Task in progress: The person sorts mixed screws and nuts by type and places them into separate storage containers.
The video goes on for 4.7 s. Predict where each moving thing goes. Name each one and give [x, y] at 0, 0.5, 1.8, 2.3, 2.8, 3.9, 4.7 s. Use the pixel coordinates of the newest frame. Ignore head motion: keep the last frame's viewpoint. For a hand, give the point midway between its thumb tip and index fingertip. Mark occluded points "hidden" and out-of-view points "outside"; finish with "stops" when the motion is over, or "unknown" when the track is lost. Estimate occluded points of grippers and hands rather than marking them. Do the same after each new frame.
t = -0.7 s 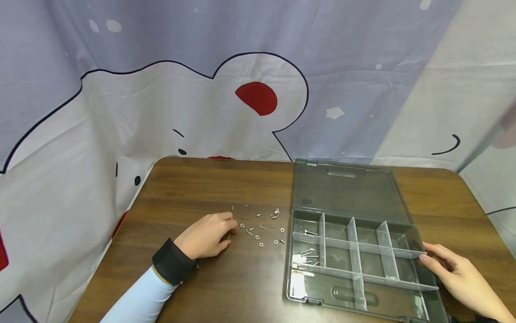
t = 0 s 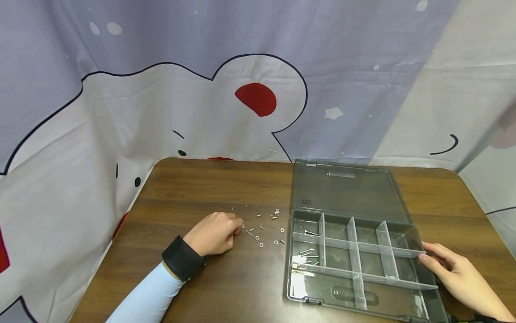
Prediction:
left hand: [230, 232] [252, 242] [323, 290] [288, 274] [230, 239] [229, 229] [284, 254]

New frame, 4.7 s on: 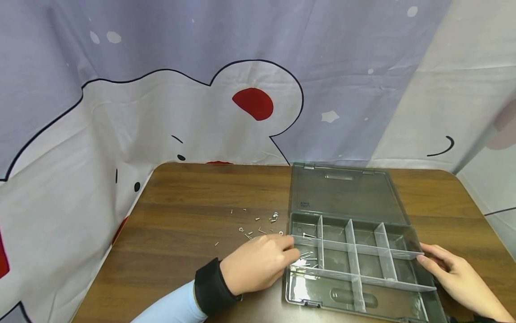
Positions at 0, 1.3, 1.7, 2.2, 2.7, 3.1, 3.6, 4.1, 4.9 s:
left hand: [282, 256] [304, 274] [317, 273] [268, 212] [235, 206] [231, 208] [229, 212] [249, 215] [300, 279]

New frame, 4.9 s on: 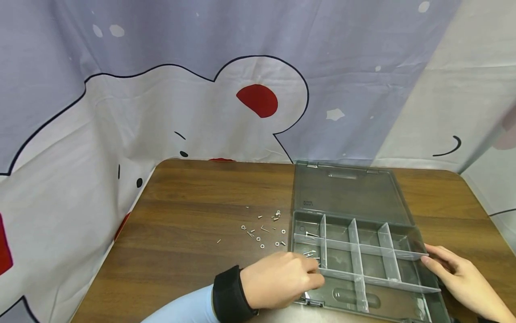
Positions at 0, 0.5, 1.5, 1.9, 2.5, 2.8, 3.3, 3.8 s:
left hand: [303, 278] [312, 289] [231, 239] [220, 240] [218, 239] [231, 245] [283, 274] [306, 283]

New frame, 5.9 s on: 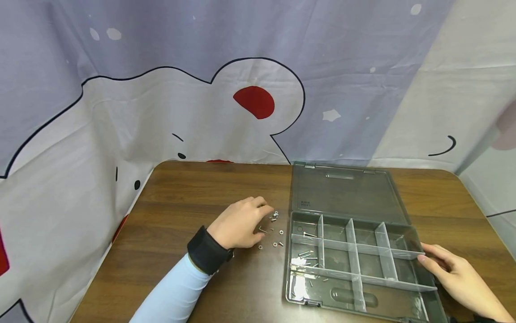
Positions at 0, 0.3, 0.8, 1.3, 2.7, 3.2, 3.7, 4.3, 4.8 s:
left hand: [266, 220] [259, 222] [259, 226] [255, 225] [308, 282] [310, 291] [321, 298] [270, 245] [252, 234]

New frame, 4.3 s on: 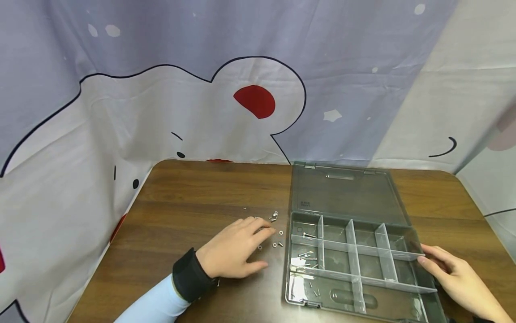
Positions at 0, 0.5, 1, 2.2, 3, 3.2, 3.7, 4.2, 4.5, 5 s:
left hand: [270, 246] [251, 234] [251, 233] [253, 231] [284, 269] [294, 274] [300, 276] [316, 291] [295, 252] [258, 215]

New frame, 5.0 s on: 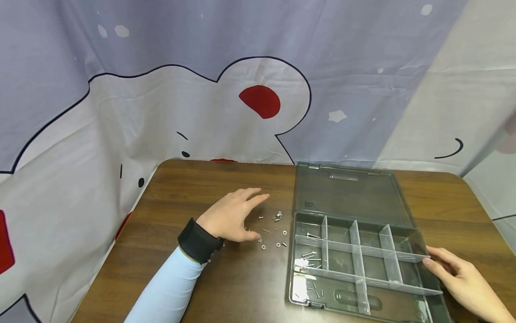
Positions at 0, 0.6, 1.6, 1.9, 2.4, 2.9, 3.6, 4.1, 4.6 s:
small silver nut: [243, 227] [243, 227] [261, 220] hidden hidden hidden hidden [345, 247] [345, 247]
left hand: [262, 215] [240, 222] [256, 217] [291, 218] [333, 225] [356, 236] [289, 212] [276, 213] [273, 215]

